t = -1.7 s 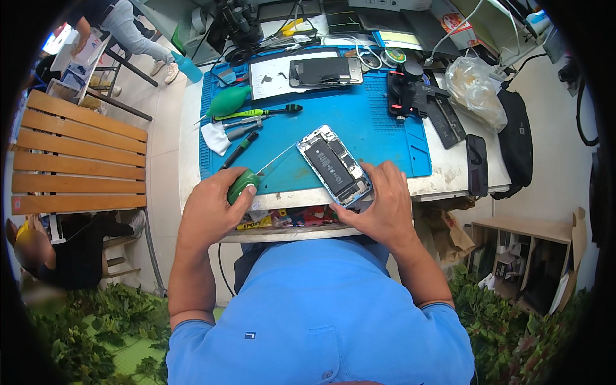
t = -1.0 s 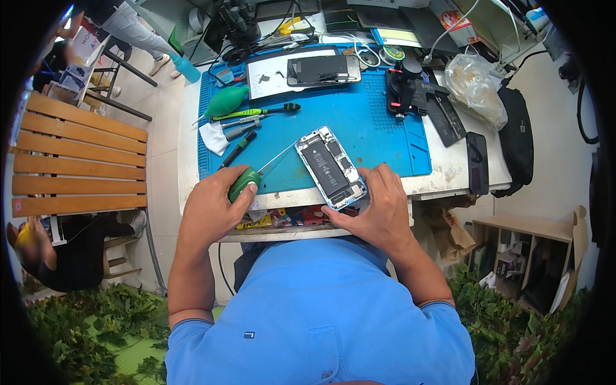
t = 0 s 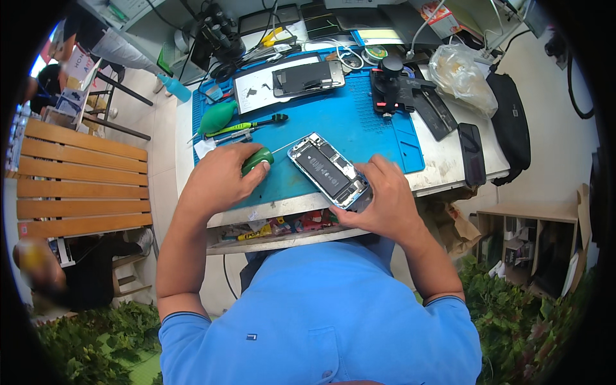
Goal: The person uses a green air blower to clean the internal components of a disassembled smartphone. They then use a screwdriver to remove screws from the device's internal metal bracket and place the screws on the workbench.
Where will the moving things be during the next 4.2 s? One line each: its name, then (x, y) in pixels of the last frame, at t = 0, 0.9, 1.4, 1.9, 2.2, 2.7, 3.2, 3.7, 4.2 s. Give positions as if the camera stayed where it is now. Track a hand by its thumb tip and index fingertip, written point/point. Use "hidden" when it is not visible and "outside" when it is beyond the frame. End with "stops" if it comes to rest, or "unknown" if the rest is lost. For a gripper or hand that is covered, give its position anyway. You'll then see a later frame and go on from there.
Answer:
green rotary tool with thin metal rod: (256, 161) (298, 142) (316, 147) (317, 147) (316, 147) (314, 147) (317, 189) (314, 207) (314, 207)
open smartphone body with battery: (327, 170) (340, 160) (343, 160) (343, 160) (343, 160) (343, 160) (337, 156) stops
left hand: (265, 166)/(257, 152) (304, 151)/(305, 132) (319, 157)/(322, 138) (322, 155)/(323, 137) (320, 155)/(320, 138) (320, 156)/(322, 138) (323, 197)/(319, 173) (320, 214)/(314, 190) (320, 214)/(315, 189)
right hand: (339, 209)/(357, 168) (365, 191)/(373, 129) (362, 188)/(374, 123) (362, 187)/(374, 123) (362, 188)/(373, 123) (362, 187)/(373, 124) (350, 191)/(371, 133) (335, 199)/(367, 143) (334, 199)/(366, 144)

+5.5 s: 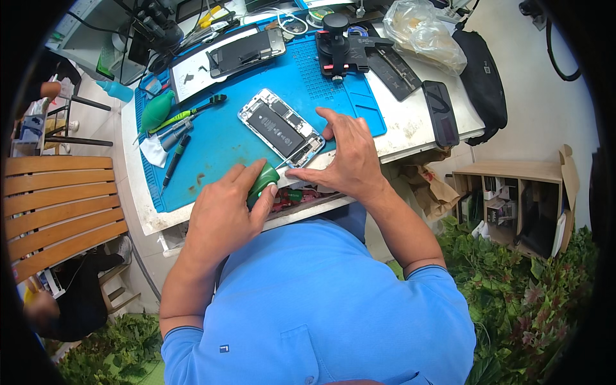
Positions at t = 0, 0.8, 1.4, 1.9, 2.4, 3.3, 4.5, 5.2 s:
green rotary tool with thin metal rod: (263, 184) (265, 187) (262, 183) (258, 182) (239, 226) (189, 226) (204, 181) (157, 97)
open smartphone body with battery: (281, 128) (281, 129) (281, 129) (281, 129) (281, 128) (281, 128) (281, 128) (288, 118)
left hand: (271, 190)/(261, 164) (274, 192)/(264, 167) (270, 188)/(261, 164) (268, 188)/(260, 162) (248, 242)/(256, 205) (197, 237)/(198, 204) (207, 189)/(211, 170) (170, 107)/(165, 73)
right hand: (290, 177)/(316, 110) (290, 178)/(316, 110) (290, 178)/(317, 107) (299, 173)/(327, 105) (329, 207)/(332, 204) (346, 185)/(345, 181) (297, 173)/(308, 112) (320, 148)/(312, 97)

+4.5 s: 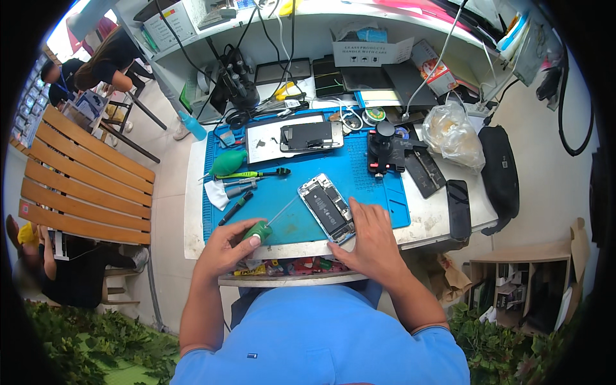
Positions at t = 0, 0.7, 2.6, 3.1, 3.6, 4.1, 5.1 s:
green rotary tool with thin metal rod: (256, 233) (234, 153) (279, 106) (275, 104) (259, 113) stops
open smartphone body with battery: (328, 208) (335, 200) (333, 200) (334, 199) (333, 199) (331, 200) (314, 127)
smartphone screen assembly: (312, 136) (312, 136) (312, 136) (312, 136) (315, 135) (316, 119) (282, 191)
left hand: (258, 241)/(262, 226) (243, 164)/(245, 133) (273, 113)/(283, 98) (272, 114)/(279, 95) (310, 155)/(319, 121) (316, 139)/(323, 104) (286, 214)/(286, 167)
right hand: (333, 247)/(352, 199) (355, 230)/(357, 186) (357, 227)/(356, 181) (356, 226)/(358, 181) (354, 222)/(354, 180) (346, 224)/(349, 182) (311, 139)/(340, 121)

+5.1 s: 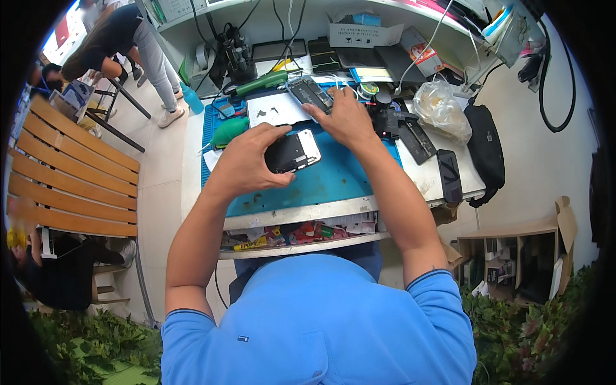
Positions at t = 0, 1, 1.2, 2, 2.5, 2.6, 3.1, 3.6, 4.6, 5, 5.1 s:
smartphone screen assembly: (287, 153) (308, 182) (311, 179) stops
black and green precision screwdriver: hidden (244, 163) (241, 151) (246, 173) (245, 150) (258, 148) (269, 153) (274, 152) (284, 155) stops
left hand: (290, 177)/(288, 133) (241, 176)/(242, 159) (240, 165)/(240, 150) (235, 181)/(238, 167) (259, 166)/(245, 134) (271, 165)/(248, 125) (282, 171)/(272, 131) (284, 171)/(281, 136) (286, 167)/(298, 140) stops
right hand: (309, 110)/(336, 95) (320, 196)/(310, 161) (323, 194)/(314, 159) (306, 203)/(292, 174) (300, 195)/(294, 167) (300, 193)/(294, 167) (302, 192)/(294, 167) (302, 192)/(294, 168) (301, 192)/(295, 168) (301, 192)/(294, 158) (301, 193)/(294, 151)

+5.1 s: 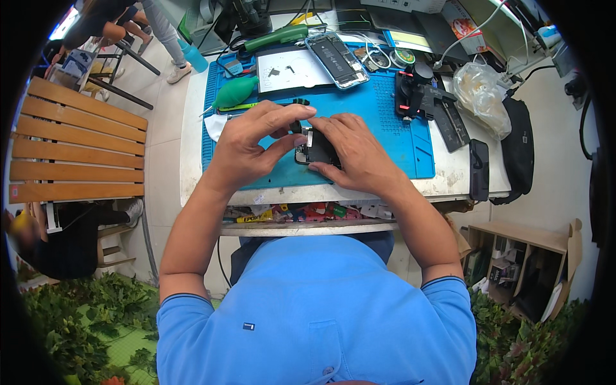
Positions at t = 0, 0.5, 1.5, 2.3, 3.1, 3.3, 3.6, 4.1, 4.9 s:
black and green precision screwdriver: (295, 126) (293, 123) (288, 123) (231, 95) (268, 93) (267, 93) (268, 95) (267, 110) (280, 118)
lime green and black toothbrush: (253, 106) (253, 106) (253, 106) (262, 106) (213, 113) stops
left hand: (298, 141)/(312, 112) (299, 139)/(310, 100) (293, 140)/(298, 98) (232, 94)/(208, 76) (273, 92)/(254, 76) (272, 93)/(254, 77) (272, 93)/(254, 77) (276, 116)/(260, 80) (294, 128)/(288, 90)
right hand: (315, 167)/(311, 119) (350, 177)/(349, 115) (368, 170)/(372, 124) (313, 115)/(310, 95) (343, 112)/(326, 99) (340, 121)/(317, 103) (337, 124)/(311, 106) (332, 142)/(312, 124) (332, 157)/(308, 144)

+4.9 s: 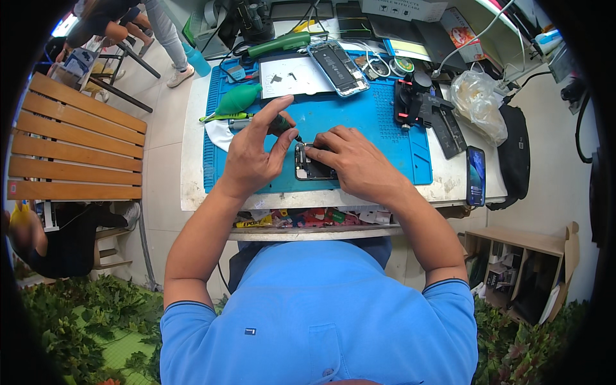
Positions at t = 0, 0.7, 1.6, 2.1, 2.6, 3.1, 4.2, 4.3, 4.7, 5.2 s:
black and green precision screwdriver: (283, 124) (304, 121) (301, 119) (290, 117) (275, 110) (271, 105) (270, 109) (268, 113) (275, 124) (277, 124)
left hand: (296, 134)/(292, 96) (309, 133)/(326, 99) (303, 132)/(322, 100) (297, 131)/(299, 89) (287, 118)/(274, 78) (281, 109)/(263, 77) (279, 112)/(263, 73) (281, 118)/(264, 77) (289, 132)/(276, 89) (291, 132)/(280, 91)
right hand: (332, 163)/(309, 150) (339, 165)/(317, 151) (341, 164)/(320, 149) (342, 163)/(321, 147) (345, 149)/(326, 139) (344, 150)/(326, 135) (340, 136)/(318, 121) (338, 143)/(315, 128) (330, 159)/(306, 147) (330, 159)/(306, 148)

